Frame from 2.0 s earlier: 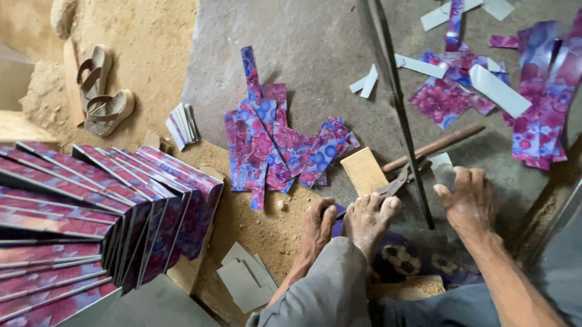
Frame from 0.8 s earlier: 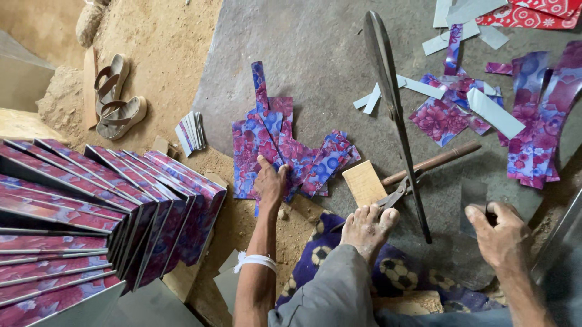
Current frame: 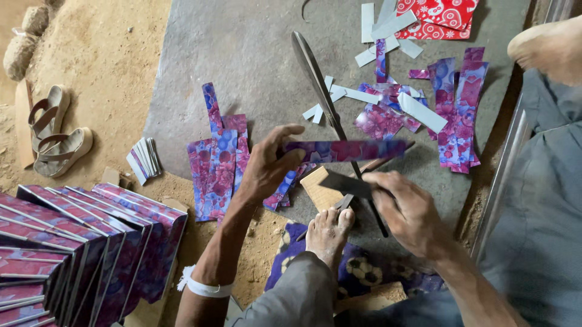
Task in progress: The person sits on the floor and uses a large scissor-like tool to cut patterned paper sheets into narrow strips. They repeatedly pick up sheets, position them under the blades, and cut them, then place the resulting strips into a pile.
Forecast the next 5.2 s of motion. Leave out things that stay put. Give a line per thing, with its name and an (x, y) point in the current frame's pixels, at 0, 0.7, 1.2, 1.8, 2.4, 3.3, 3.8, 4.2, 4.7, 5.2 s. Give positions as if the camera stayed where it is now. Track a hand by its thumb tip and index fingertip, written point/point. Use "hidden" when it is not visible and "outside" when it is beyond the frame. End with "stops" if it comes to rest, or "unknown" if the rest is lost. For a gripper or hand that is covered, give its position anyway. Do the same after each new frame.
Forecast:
grey rectangular template piece: (346, 184) (336, 150) (358, 192) (349, 181) (332, 148) (334, 145) (308, 134) (253, 9) (287, 91) (293, 90)
purple floral strip: (344, 150) (351, 203) (337, 189) (313, 174) (316, 132) (358, 131) (384, 130) outside (362, 51) (353, 55)
left hand: (300, 151)/(301, 129) (315, 154)/(313, 143) (330, 160)/(311, 145) (291, 165)/(293, 169) (321, 149)/(323, 159) (313, 153)/(307, 136) (304, 133)/(316, 130) (234, 19)/(254, 10) (281, 97)/(297, 93) (281, 97)/(298, 91)
right hand: (381, 195)/(371, 177) (354, 164)/(355, 147) (372, 205)/(375, 188) (368, 198)/(371, 178) (349, 168)/(350, 145) (351, 171)/(357, 154) (366, 198)/(378, 177) (371, 207)/(375, 200) (373, 225)/(379, 200) (368, 205)/(373, 210)

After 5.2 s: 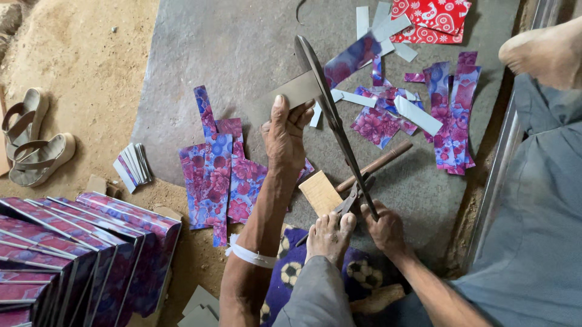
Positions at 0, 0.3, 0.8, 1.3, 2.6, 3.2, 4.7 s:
large metal shears: (335, 123) (336, 124) (338, 121) (339, 124) (340, 129) (343, 134) (343, 137)
grey rectangular template piece: (291, 94) (258, 57) (290, 50) (292, 57) (310, 90) (320, 109) (286, 179)
purple floral strip: (351, 59) (345, 84) (345, 84) (345, 84) (345, 84) (345, 84) (348, 80)
left hand: (279, 101)/(295, 95) (260, 65)/(259, 49) (292, 56)/(261, 29) (295, 63)/(264, 36) (311, 96)/(283, 72) (318, 115)/(296, 94) (279, 182)/(278, 171)
right hand: (364, 207)/(369, 212) (369, 213)/(370, 204) (374, 226)/(378, 200) (371, 227)/(375, 202) (365, 213)/(367, 211) (374, 231)/(375, 204) (368, 83)/(369, 79)

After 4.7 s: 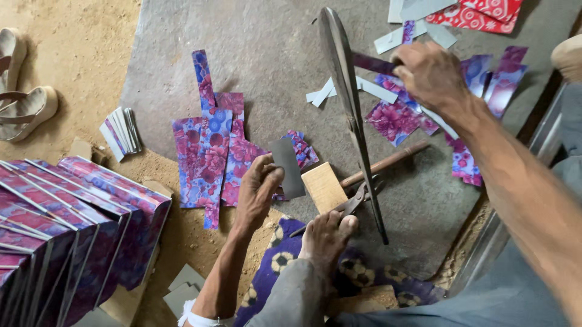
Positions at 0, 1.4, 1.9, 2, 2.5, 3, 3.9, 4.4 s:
large metal shears: (355, 127) (363, 110) (362, 115) (361, 114) (360, 115) (359, 115) stops
grey rectangular template piece: (287, 168) (295, 4) (318, 37) (318, 36) (318, 42) (321, 46) (328, 84) (298, 72)
purple floral strip: (373, 64) hidden hidden hidden hidden hidden (317, 43) hidden
left hand: (279, 171)/(280, 157) outside (305, 46)/outside (304, 46)/outside (307, 50)/outside (306, 50)/outside (317, 99)/(300, 48) (284, 66)/(313, 41)
right hand: (393, 69)/(395, 63) (371, 211)/(377, 204) (379, 227)/(383, 201) (379, 228)/(384, 201) (373, 227)/(377, 201) (365, 204)/(367, 202) (367, 205)/(368, 200) (373, 224)/(376, 197)

